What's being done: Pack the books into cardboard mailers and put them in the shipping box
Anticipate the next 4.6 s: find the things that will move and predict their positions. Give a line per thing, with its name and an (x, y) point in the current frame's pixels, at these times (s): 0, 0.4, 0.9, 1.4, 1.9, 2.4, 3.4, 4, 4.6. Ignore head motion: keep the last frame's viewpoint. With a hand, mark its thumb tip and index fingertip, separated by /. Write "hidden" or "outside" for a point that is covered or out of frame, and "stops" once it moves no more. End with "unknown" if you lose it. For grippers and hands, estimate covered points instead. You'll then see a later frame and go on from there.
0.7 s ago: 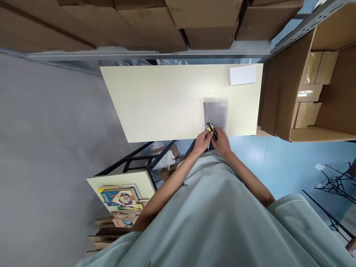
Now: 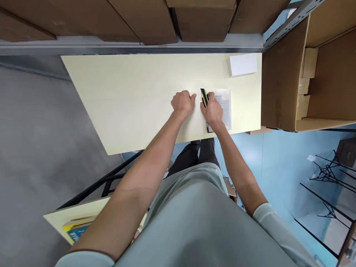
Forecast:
yellow and black utility knife: (205, 99) (201, 99) (201, 107) (203, 122) (205, 136) (205, 141) hidden hidden hidden
left hand: (194, 95)/(191, 101) (195, 94)/(191, 99) (195, 93)/(189, 96) (195, 93)/(189, 96) (191, 86)/(187, 96) unknown
right hand: (201, 101)/(205, 95) (197, 98)/(200, 93) (200, 108)/(199, 102) (205, 125)/(202, 120) (209, 143)/(204, 134) (210, 148)/(205, 139) unknown

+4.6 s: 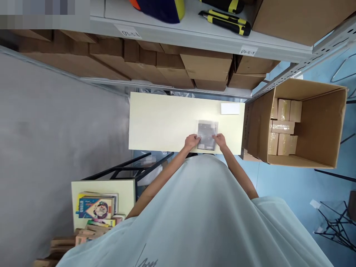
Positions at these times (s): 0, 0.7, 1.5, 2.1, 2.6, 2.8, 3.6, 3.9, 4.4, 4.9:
plastic-wrapped dark book: (206, 136) (207, 134) (133, 131) (132, 133) (130, 129) (133, 123) (140, 111) stops
left hand: (201, 138)/(199, 139) (197, 134)/(197, 135) (124, 143)/(139, 143) (123, 137)/(129, 128) (109, 137)/(123, 131) (108, 129)/(122, 124) (64, 129)/(84, 125) (12, 168)/(42, 158) outside outside
right hand: (212, 135)/(213, 136) (208, 138)/(211, 135) (139, 130)/(143, 133) (124, 136)/(131, 134) (117, 131)/(128, 132) (126, 124)/(138, 127) (110, 117)/(126, 113) (77, 146)/(94, 131) (37, 252)/(52, 228) outside

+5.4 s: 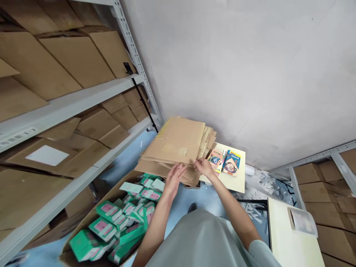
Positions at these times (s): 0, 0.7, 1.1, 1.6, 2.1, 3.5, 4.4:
brown cardboard mailer box: (175, 141) (175, 141) (190, 153) (271, 188) outside outside outside
left hand: (181, 167)/(179, 164) (178, 167)/(177, 164) (193, 169)/(194, 166) (274, 196)/(271, 188) (335, 256)/(331, 247) outside/(336, 263) outside
right hand: (194, 161)/(194, 165) (190, 159)/(194, 165) (218, 185)/(217, 188) outside/(337, 263) outside outside outside

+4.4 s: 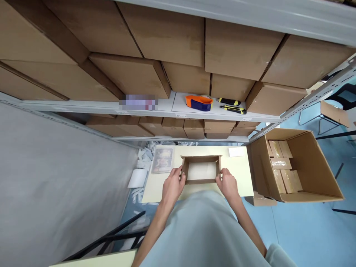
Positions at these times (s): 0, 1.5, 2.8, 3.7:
right hand: (220, 175)/(220, 175) (220, 169)/(218, 167) stops

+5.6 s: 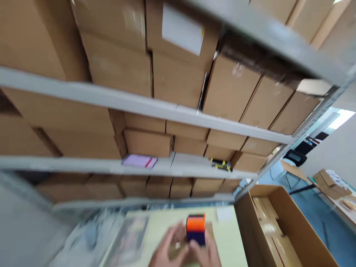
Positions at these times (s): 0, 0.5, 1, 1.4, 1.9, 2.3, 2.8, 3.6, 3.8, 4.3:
brown cardboard mailer box: (186, 252) (186, 252) (186, 252) (186, 252) (186, 252) (186, 252) (186, 252) (192, 240) (193, 237) (199, 237)
orange and blue tape dispenser: (196, 229) (200, 243) (199, 248) (193, 262) outside outside (209, 236) (209, 233) (209, 232) (213, 239)
left hand: (187, 234)/(186, 218) (175, 252)/(180, 238) (168, 261)/(170, 263) (160, 266)/(164, 243) (163, 265)/outside (168, 264)/outside (155, 247)/(154, 251) (174, 245)/(170, 245) (172, 239)/(174, 244) (181, 233)/(180, 232)
right hand: (191, 235)/(190, 221) (199, 259)/(197, 255) (196, 263)/(194, 264) outside outside outside (202, 248)/(212, 245) (202, 239)/(213, 238) (203, 239)/(214, 238) (211, 243)/(223, 241)

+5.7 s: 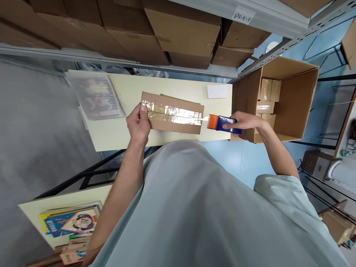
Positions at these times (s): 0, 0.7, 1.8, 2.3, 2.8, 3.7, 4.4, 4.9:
brown cardboard mailer box: (172, 113) (172, 114) (170, 114) (168, 116) (168, 116) (169, 113) (158, 114) (161, 93)
orange and blue tape dispenser: (224, 124) (223, 124) (222, 111) outside outside stops
left hand: (144, 105)/(148, 103) (144, 105)/(149, 106) (139, 111)/(138, 103) (97, 16)/outside (99, 84)/(89, 65) (146, 119)/(140, 109) (101, 121)/(99, 109) (121, 126)/(113, 117)
right hand: (221, 130)/(231, 132) (223, 130)/(231, 133) (217, 118)/(226, 120) outside outside (197, 121)/(198, 111) (198, 130)/(202, 116) (194, 126)/(201, 120)

